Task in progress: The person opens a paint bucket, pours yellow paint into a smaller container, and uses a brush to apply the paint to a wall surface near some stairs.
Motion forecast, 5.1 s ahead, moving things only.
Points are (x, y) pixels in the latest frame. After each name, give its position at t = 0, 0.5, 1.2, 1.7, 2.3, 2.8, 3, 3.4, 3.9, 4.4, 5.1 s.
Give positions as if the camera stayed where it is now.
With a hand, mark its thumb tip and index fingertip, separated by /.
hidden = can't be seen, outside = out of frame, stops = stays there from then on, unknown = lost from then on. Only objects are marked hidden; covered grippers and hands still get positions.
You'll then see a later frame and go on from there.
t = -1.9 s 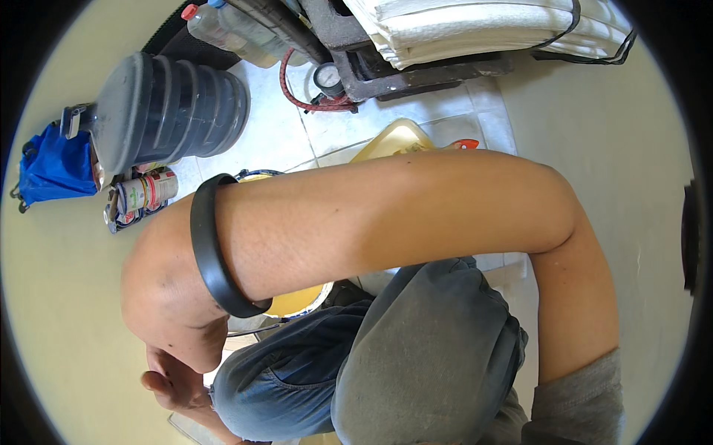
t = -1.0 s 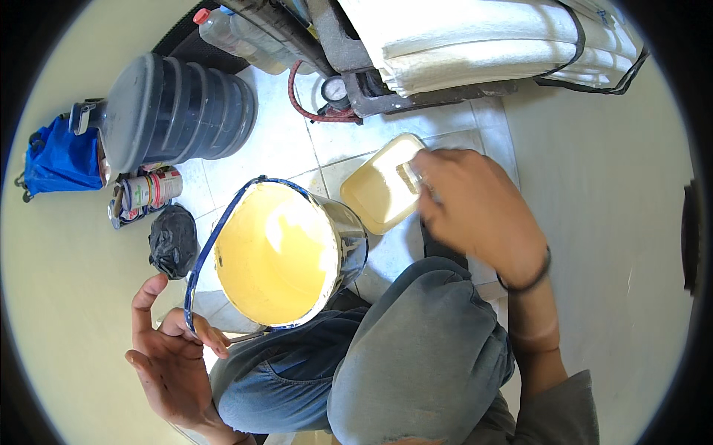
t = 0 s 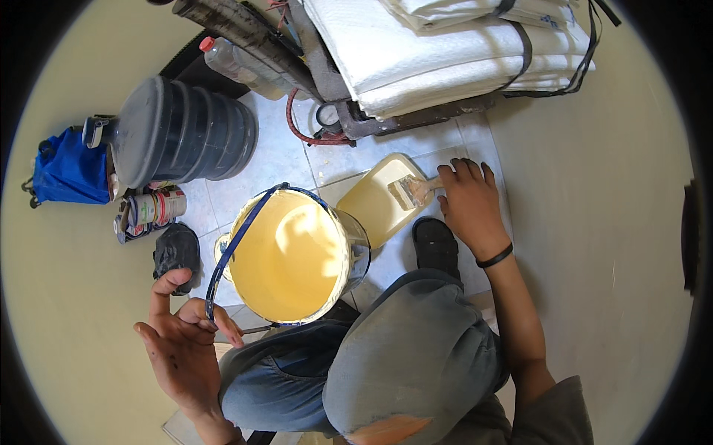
paint bucket with blue handle: (293, 255) (299, 245) (296, 239) (310, 235) (310, 232) (296, 233) (293, 228) (288, 227) (280, 233) stops
paintbrush with orange-tipped handle: (423, 188) (419, 195) (427, 207) (428, 206) (426, 205) (424, 195) stops
left hand: (129, 316)/(184, 268) (133, 303)/(189, 258) (132, 292)/(191, 252) (140, 290)/(201, 248) (138, 287)/(199, 247) (117, 290)/(177, 248) (111, 290)/(170, 243) (113, 284)/(167, 242) (110, 287)/(162, 245) (116, 293)/(163, 256) (116, 287)/(164, 251)
right hand: (447, 189)/(449, 174) (426, 203)/(433, 195) (452, 218)/(454, 210) (469, 223)/(463, 221) (453, 214)/(457, 210) (394, 210)/(357, 164) (364, 215)/(316, 168) (356, 228)/(316, 184) (348, 237)/(303, 201) (362, 249)/(305, 234) (359, 210)/(308, 185)

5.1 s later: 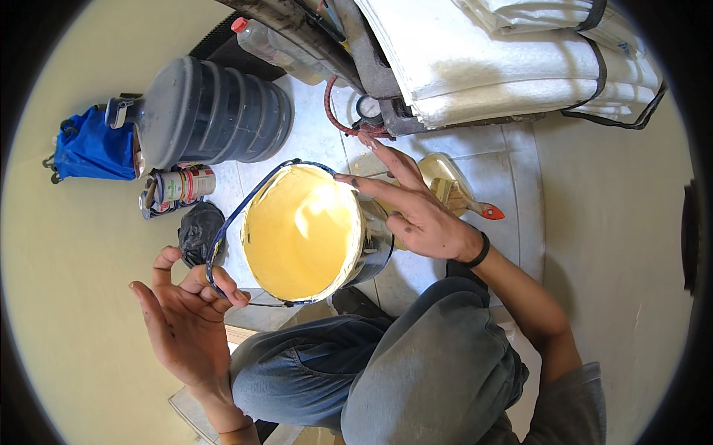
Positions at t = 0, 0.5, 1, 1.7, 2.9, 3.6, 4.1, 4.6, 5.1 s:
paint bucket with blue handle: (308, 231) (304, 229) (299, 219) (257, 234) (232, 256) (238, 255) (241, 241) (251, 236) (252, 239)
left hand: (130, 282)/(183, 245) (132, 278)/(178, 244) (139, 263)/(186, 237) (158, 250)/(193, 230) (159, 255)/(192, 236) (162, 252)/(195, 233) (154, 263)/(186, 241) (138, 276)/(170, 258) (146, 270)/(175, 251)
right hand: (396, 212)/(344, 182) (403, 245)/(348, 209) (403, 267)/(356, 236) (485, 190)/(453, 169) (481, 163)/(451, 168) (500, 155)/(463, 156) (401, 203)/(369, 199) (365, 245)/(326, 192) (447, 171)/(427, 163)

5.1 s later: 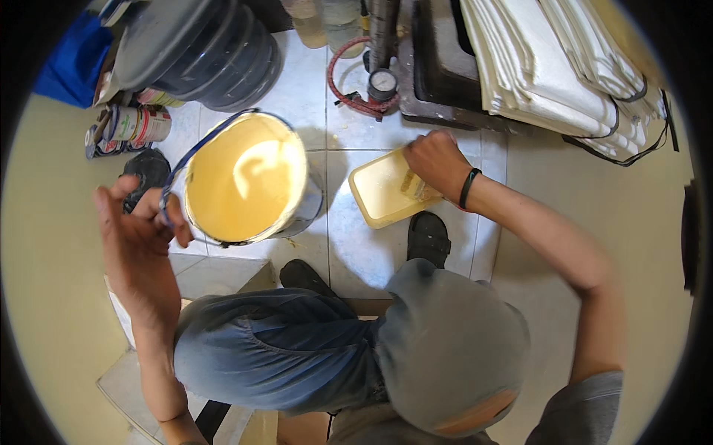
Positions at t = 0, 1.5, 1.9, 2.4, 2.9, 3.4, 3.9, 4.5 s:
paint bucket with blue handle: (250, 178) (273, 103) (270, 102) (270, 109) stops
round blue paint-smeared lid: (202, 196) (202, 196) (202, 196) (202, 196) (216, 194) (244, 201) (238, 214) (257, 83)
left hand: (97, 197)/(141, 178) (190, 53)/(204, 72) (213, 52)/(220, 70) (169, 166)/(168, 182) (191, 170)/(196, 188) (203, 174)/(222, 196) (199, 193)/(212, 213) (136, 121)/(171, 108)
right hand: (430, 161)/(411, 149) (420, 182)/(423, 159) (417, 172)/(417, 144) (276, 54)/(256, 31) (294, 33)/(303, 1) (284, 194)/(291, 183) (261, 198)/(265, 203) (270, 131)/(261, 120)

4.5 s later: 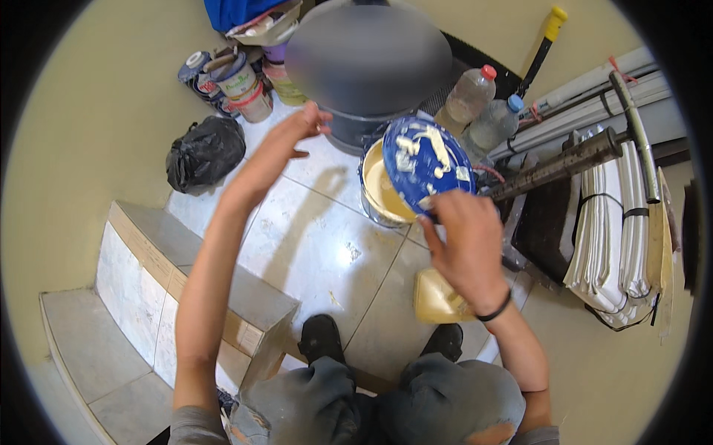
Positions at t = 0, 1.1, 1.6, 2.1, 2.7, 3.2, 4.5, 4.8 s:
round blue paint-smeared lid: (429, 168) (409, 173) (397, 183) (405, 172) stops
left hand: (308, 105)/(328, 118) (373, 165)/(375, 144) (416, 185)/(422, 145) (401, 164)/(406, 139) (426, 202)/(423, 143) (439, 239)/(445, 173) (415, 297)/(404, 279) (417, 303)/(408, 276)
right hand: (431, 220)/(435, 210) (392, 212)/(395, 207) (422, 140)/(444, 129) (406, 152)/(438, 133) (415, 166)/(439, 142) (505, 326)/(524, 318) (468, 308)/(474, 299) (464, 297)/(466, 292)

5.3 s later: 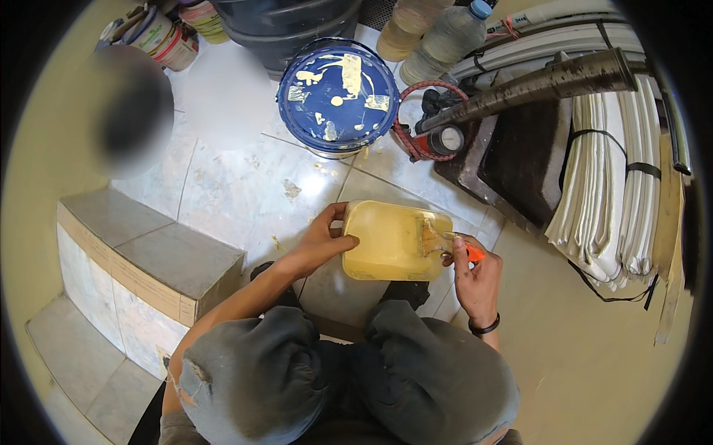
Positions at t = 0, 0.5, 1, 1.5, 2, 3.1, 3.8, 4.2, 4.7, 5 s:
paintbrush with orange-tipped handle: (446, 240) (420, 257) hidden hidden hidden hidden hidden hidden hidden hidden
small yellow plastic tray: (397, 241) (355, 261) hidden hidden hidden hidden hidden hidden hidden hidden
left hand: (355, 240)/(353, 208) (301, 272)/(305, 230) unknown
right hand: (456, 239)/(450, 240) (430, 268)/(433, 253) unknown

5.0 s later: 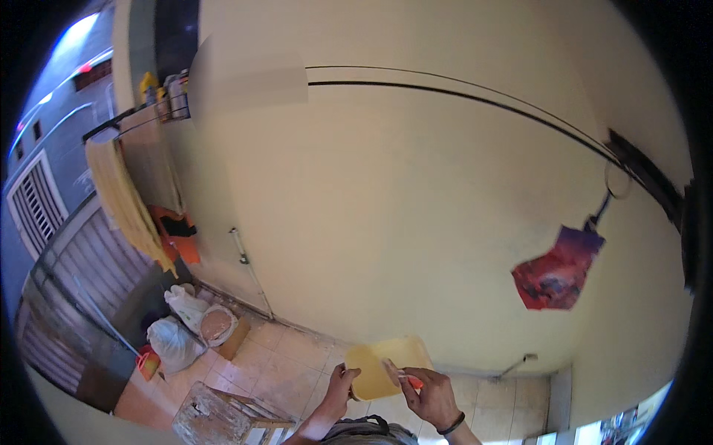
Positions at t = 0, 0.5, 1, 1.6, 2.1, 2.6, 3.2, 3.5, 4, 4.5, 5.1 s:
paintbrush with orange-tipped handle: (400, 375) (359, 343) (414, 373) (489, 416) (509, 427) (512, 433) (524, 441) (535, 437) (546, 423) (557, 393) (554, 375)
small yellow plastic tray: (388, 368) (344, 341) (400, 359) (472, 391) (496, 404) (499, 409) (508, 420) (510, 425) (518, 410) (527, 384) (529, 375)
left hand: (354, 367)/(352, 361) (316, 335)/(327, 332) (374, 341)/(386, 342) (447, 378)/(454, 376) (475, 394)/(478, 394) (479, 397)/(481, 397) (494, 405)/(493, 400) (493, 409)/(495, 404) (502, 397)/(501, 394) (516, 374)/(513, 370) (520, 369)/(518, 365)
right hand: (400, 382)/(404, 375) (355, 350)/(362, 346) (404, 383)/(416, 374) (478, 430)/(491, 422) (502, 438)/(507, 434) (508, 441)/(513, 437) outside outside (549, 434)/(548, 431) (563, 399)/(560, 396) (559, 375)/(556, 378)

